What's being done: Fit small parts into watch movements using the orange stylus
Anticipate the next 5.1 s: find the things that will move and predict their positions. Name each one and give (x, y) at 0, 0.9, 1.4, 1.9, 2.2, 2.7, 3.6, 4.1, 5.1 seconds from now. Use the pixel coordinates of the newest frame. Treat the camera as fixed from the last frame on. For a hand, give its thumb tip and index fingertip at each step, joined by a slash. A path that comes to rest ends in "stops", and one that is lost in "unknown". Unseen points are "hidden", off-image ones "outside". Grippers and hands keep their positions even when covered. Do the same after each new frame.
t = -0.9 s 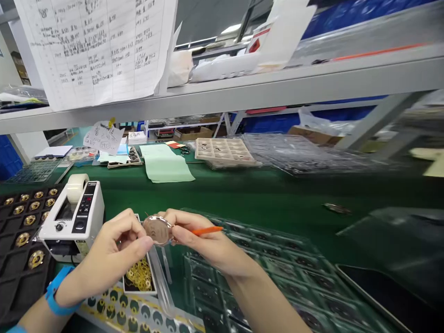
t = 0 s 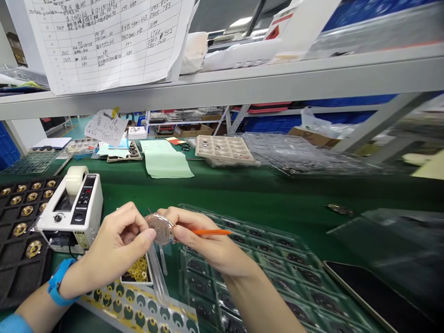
orange stylus: (203, 232) (193, 234) (173, 231) (168, 209) (169, 186) (194, 186) (188, 214) (189, 251) (177, 248)
rose-gold watch case: (160, 228) (152, 237) (140, 238) (152, 206) (164, 201) stops
rose-gold watch case: hidden hidden hidden hidden hidden (0, 196) (130, 193) (126, 195) (135, 203)
left hand: (154, 229)/(142, 243) (169, 247)/(172, 227) (166, 257)/(170, 231) (34, 232)/(43, 224) (16, 232)/(17, 234) (7, 197)/(2, 201) (128, 195)/(132, 179) (126, 192)/(128, 182) (137, 203)/(135, 188)
right hand: (174, 227)/(173, 243) (166, 231)/(151, 242) (149, 231)/(128, 225) (145, 197)/(157, 211) (158, 185)/(160, 188) (181, 184)/(184, 196) (172, 208)/(158, 212) (162, 234)/(142, 237) (156, 224)/(144, 222)

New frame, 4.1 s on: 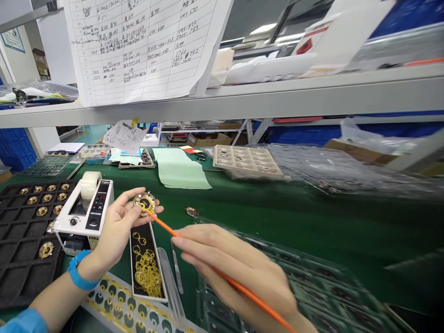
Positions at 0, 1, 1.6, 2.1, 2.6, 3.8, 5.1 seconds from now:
orange stylus: (219, 271) (203, 266) (199, 268) (249, 255) (247, 252) (192, 236) outside
rose-gold watch case: (144, 203) (155, 213) (148, 212) (151, 220) (148, 224) (162, 228) (121, 191)
left hand: (146, 201)/(147, 191) (159, 214)/(155, 198) (158, 212)/(153, 199) (167, 221)/(160, 212) (164, 222)/(156, 219) (166, 238)/(172, 214) (132, 200)/(125, 177)
right hand: (185, 249)/(165, 249) (177, 237)/(166, 235) (179, 241)/(167, 240) (213, 228)/(203, 226) (221, 233)/(194, 226) (173, 226)/(171, 235) (383, 203)/(386, 211)

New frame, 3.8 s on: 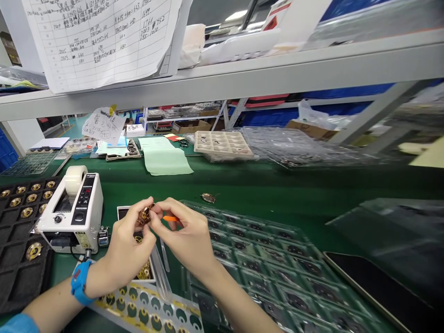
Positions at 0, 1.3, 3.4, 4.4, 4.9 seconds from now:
orange stylus: (171, 219) (390, 176) hidden (183, 208) (168, 208)
rose-gold watch case: (144, 216) (99, 183) (121, 196) (144, 208) (138, 208)
left hand: (149, 225)/(153, 201) (111, 191)/(102, 169) (126, 201)/(127, 183) (143, 220)/(148, 192) (143, 211)/(146, 199)
right hand: (154, 213)/(153, 221) (324, 170)/(325, 176) unknown

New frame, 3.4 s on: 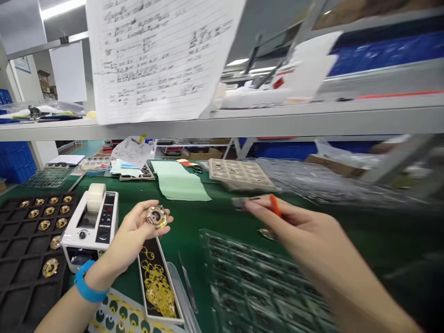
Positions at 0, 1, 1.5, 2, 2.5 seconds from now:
orange stylus: hidden (230, 237) (210, 235) (204, 230) (189, 240)
rose-gold watch case: (156, 216) (184, 232) (177, 231) (176, 232) (169, 227)
small gray watch movement: hidden (186, 233) (177, 232) (175, 230) hidden
left hand: (163, 223)/(161, 204) (183, 244)/(186, 216) (182, 235)/(184, 223) (184, 230)/(177, 222) (168, 228)/(173, 230)

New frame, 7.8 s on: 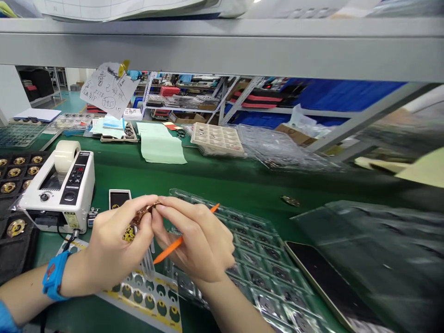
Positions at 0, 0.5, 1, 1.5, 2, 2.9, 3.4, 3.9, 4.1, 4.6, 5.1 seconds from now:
orange stylus: (186, 235) (189, 239) (187, 235) (184, 242) (183, 221) (170, 218) (181, 209) (193, 200) (199, 196) (189, 202) (189, 203)
rose-gold watch case: (146, 212) (147, 214) (137, 204) (135, 215) (134, 207) (145, 201) (152, 197) (162, 192) (166, 189) (158, 209) (158, 209)
piece of clear tape: hidden hidden hidden hidden hidden hidden (44, 232) (88, 229) (121, 226) (154, 207) (153, 205)
left hand: (145, 212)/(160, 202) (145, 215)/(163, 206) (149, 202)/(138, 197) (146, 220)/(136, 211) (152, 215)/(139, 206) (139, 203)/(152, 192) (42, 229)/(63, 239) (67, 218)/(68, 227) (107, 202)/(98, 223) (151, 207)/(141, 225) (148, 206)/(141, 224)
right hand: (156, 207)/(152, 211) (156, 211)/(155, 211) (158, 210)/(157, 204) (152, 217)/(148, 228) (152, 204)/(160, 231) (146, 195)/(151, 218) unknown

